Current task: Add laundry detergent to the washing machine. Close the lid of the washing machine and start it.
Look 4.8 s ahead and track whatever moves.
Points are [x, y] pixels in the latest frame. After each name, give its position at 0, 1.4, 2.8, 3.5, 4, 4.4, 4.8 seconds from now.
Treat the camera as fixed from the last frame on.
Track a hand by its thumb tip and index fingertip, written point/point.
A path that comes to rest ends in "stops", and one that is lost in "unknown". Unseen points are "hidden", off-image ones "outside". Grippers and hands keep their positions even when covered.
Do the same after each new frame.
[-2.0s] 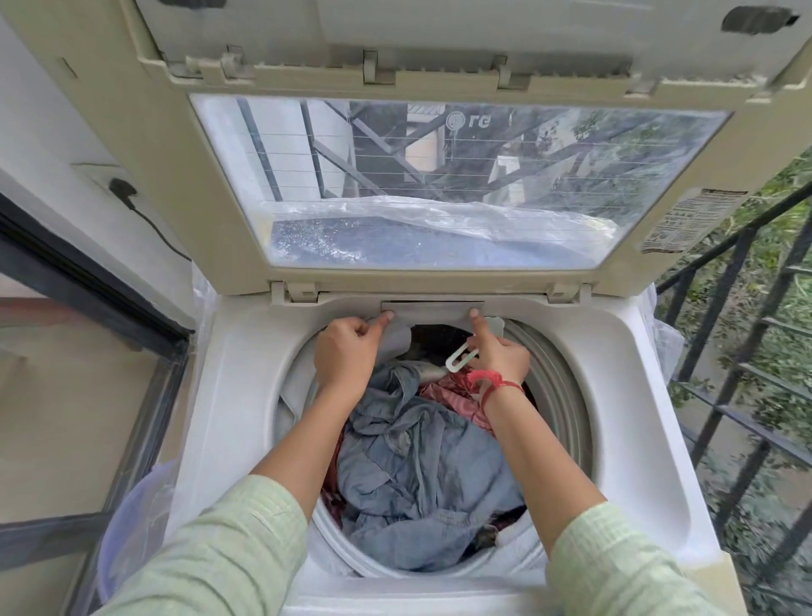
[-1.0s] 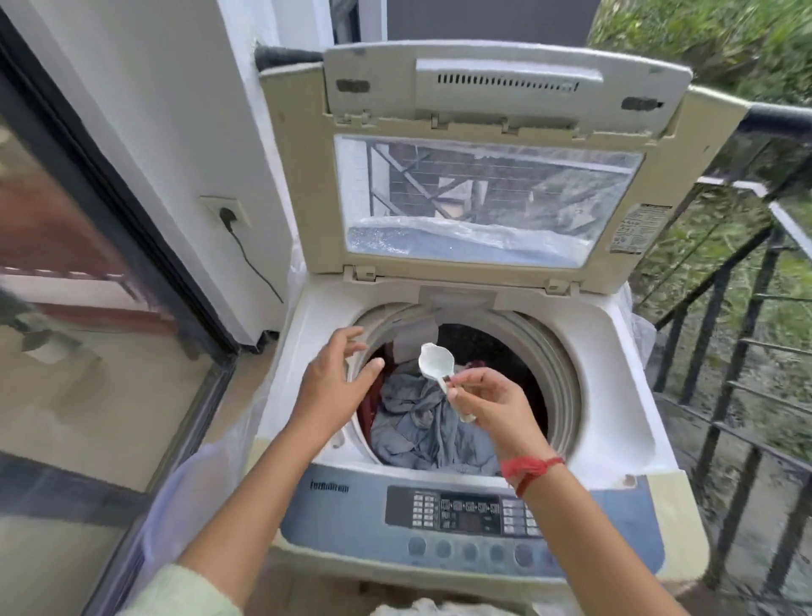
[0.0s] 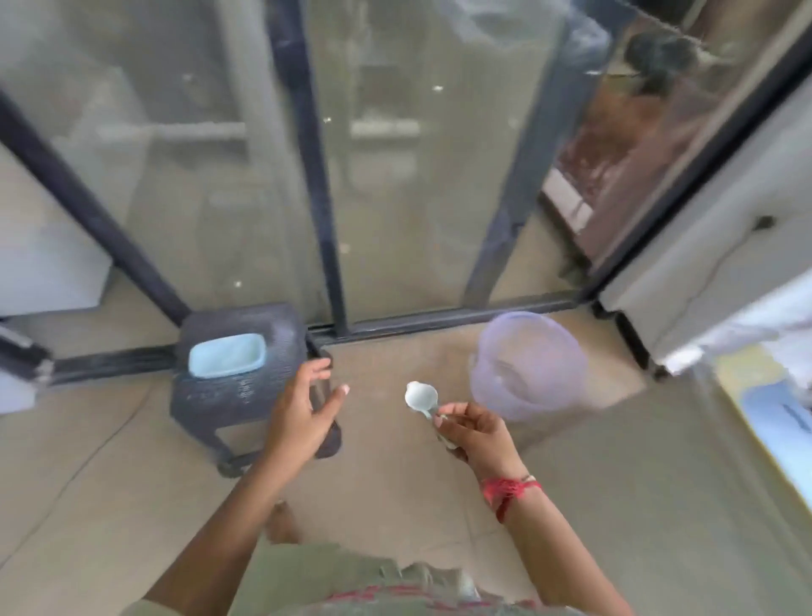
white detergent scoop: [428, 406] [187, 333] [246, 323] hidden hidden hidden hidden
left hand: [335, 389]/[320, 367] [148, 392]/[143, 389] [446, 371]/[446, 357] outside outside outside outside
right hand: [421, 423]/[425, 418] [231, 340]/[238, 345] [506, 384]/[514, 369] outside outside outside outside

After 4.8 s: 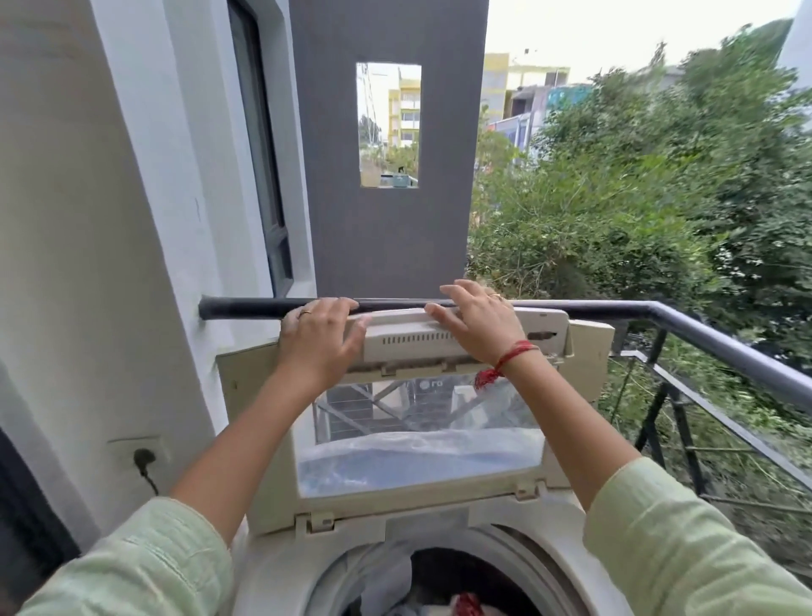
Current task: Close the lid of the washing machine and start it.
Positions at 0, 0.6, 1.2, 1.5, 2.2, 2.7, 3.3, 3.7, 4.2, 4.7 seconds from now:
washing machine lid with glass window: [419, 409] [425, 424] [459, 569] [454, 609] outside outside stops
left hand: [365, 315]/[356, 309] [368, 366]/[354, 360] outside outside outside outside outside outside outside outside
right hand: [430, 306]/[442, 292] [448, 351]/[497, 371] outside outside outside outside outside outside outside outside

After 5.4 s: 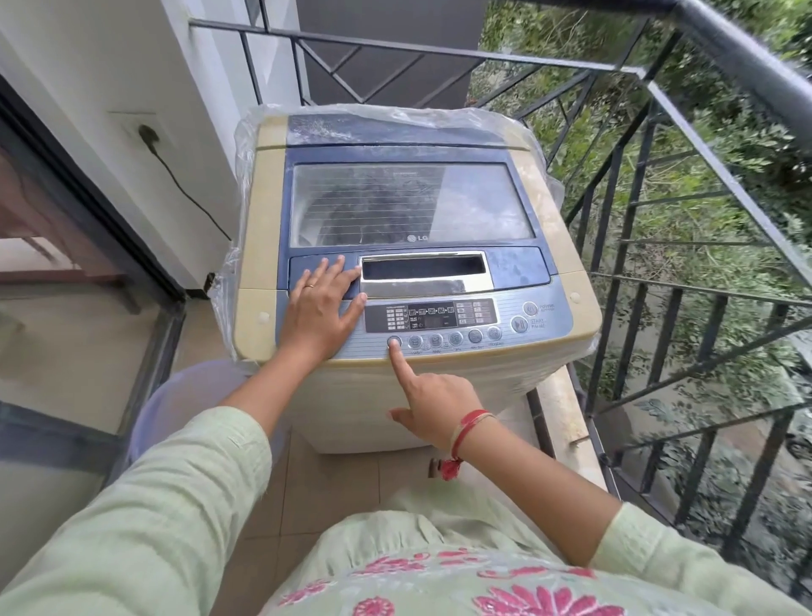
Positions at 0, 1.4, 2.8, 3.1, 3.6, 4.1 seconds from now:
right hand: [385, 401]/[390, 331] [452, 396]/[457, 328] [507, 378]/[533, 315] [508, 377]/[519, 314] [511, 397]/[512, 400] [456, 436]/[457, 435]

